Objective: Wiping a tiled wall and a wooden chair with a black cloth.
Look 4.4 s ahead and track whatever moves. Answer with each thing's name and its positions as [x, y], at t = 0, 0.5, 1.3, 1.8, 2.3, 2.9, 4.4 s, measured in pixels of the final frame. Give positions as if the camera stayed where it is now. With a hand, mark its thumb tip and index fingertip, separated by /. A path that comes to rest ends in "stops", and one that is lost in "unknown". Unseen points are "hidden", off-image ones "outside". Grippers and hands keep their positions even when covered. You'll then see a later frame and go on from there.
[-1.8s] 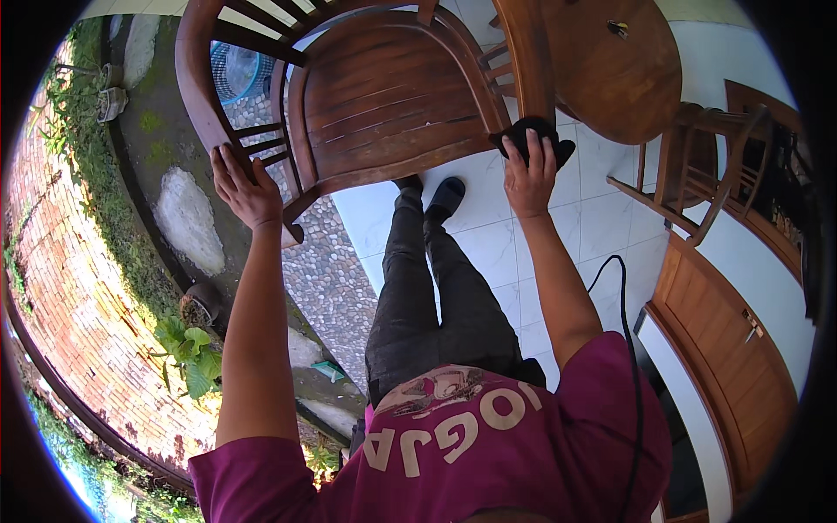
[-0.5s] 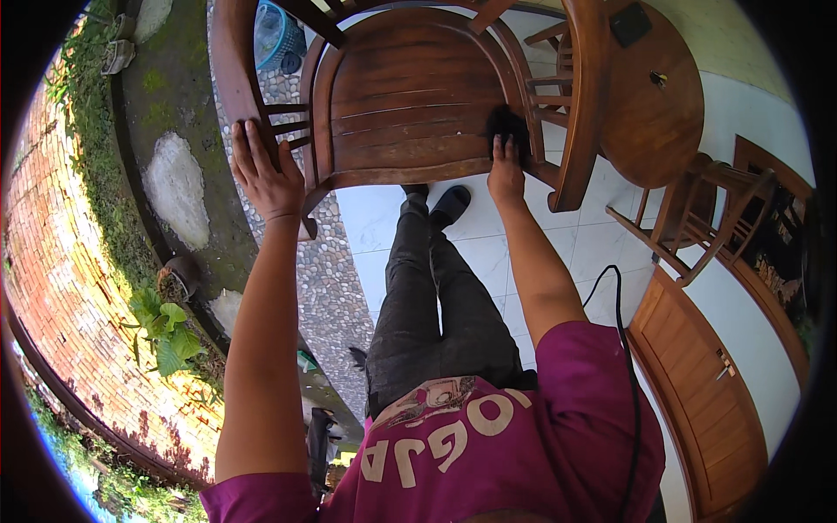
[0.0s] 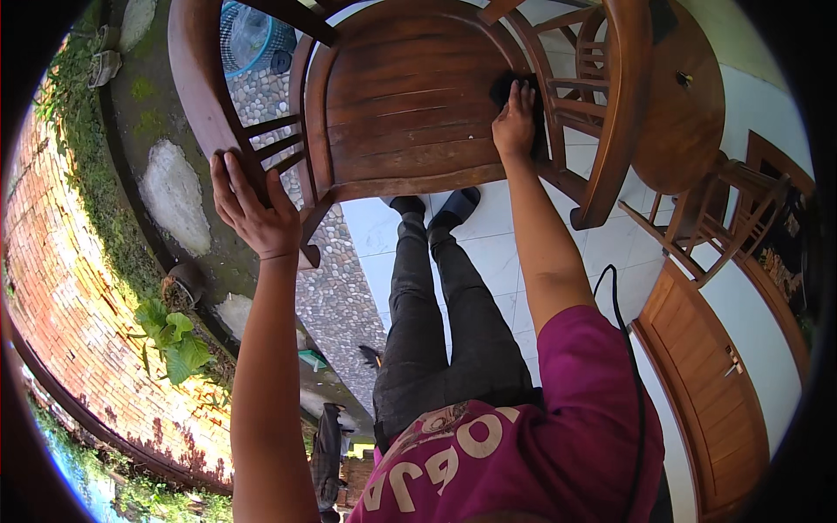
black cloth: [513, 92] [514, 97] [494, 37] [499, 39] [528, 109] [459, 23] [395, 21]
right hand: [504, 106]/[518, 86] [489, 96]/[524, 82] [488, 48]/[506, 28] [494, 52]/[510, 29] [508, 112]/[529, 93] [432, 32]/[435, 5] [393, 43]/[381, 22]

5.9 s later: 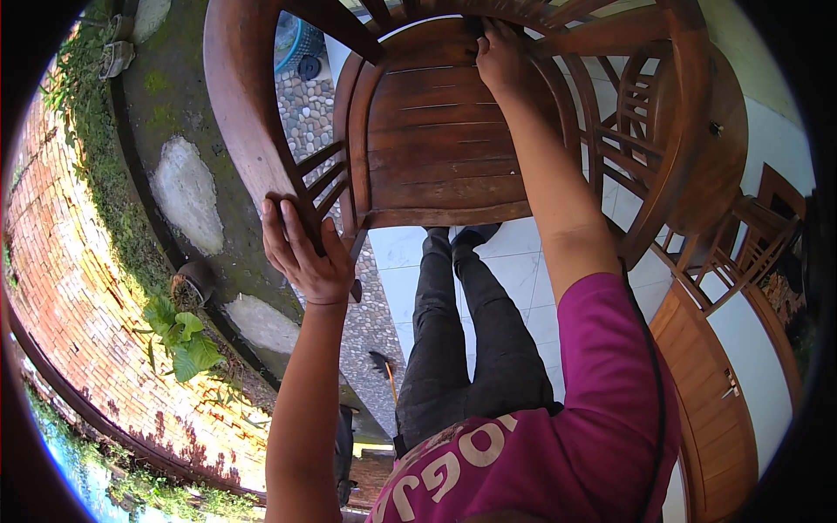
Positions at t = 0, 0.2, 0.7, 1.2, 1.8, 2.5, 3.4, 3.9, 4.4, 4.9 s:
black cloth: [487, 29] [417, 43] [387, 68] [371, 85] [370, 204] [416, 200] [540, 194] [548, 176] [536, 166] [380, 171]
right hand: [480, 39]/[482, 16] [426, 56]/[417, 34] [374, 100]/[363, 82] [370, 109]/[356, 91] [375, 197]/[355, 192] [442, 226]/[424, 217] [531, 225]/[525, 205] [533, 201]/[536, 180] [515, 196]/[517, 171] [394, 207]/[379, 187]

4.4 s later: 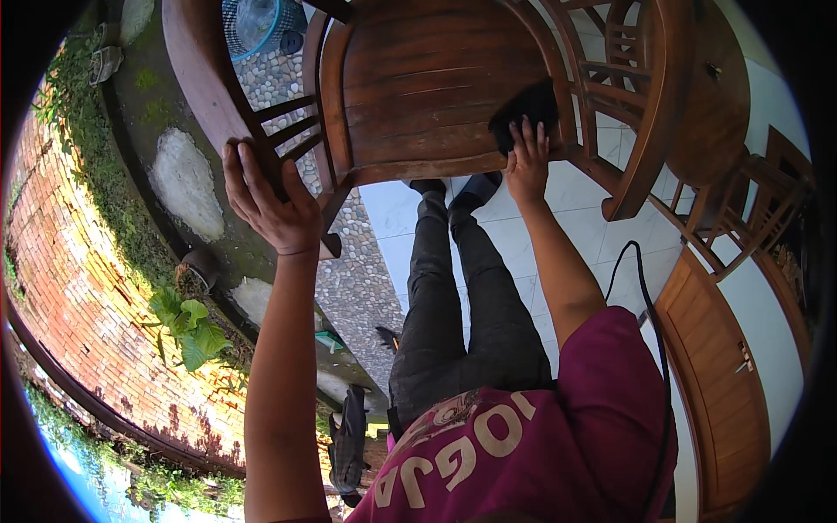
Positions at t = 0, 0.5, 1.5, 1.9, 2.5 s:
black cloth: [524, 114] [363, 131] [508, 59] [536, 73] [531, 58]
right hand: [506, 147]/[505, 120] [380, 166]/[363, 147] [490, 87]/[494, 61] [510, 95]/[518, 70] [507, 68]/[526, 49]

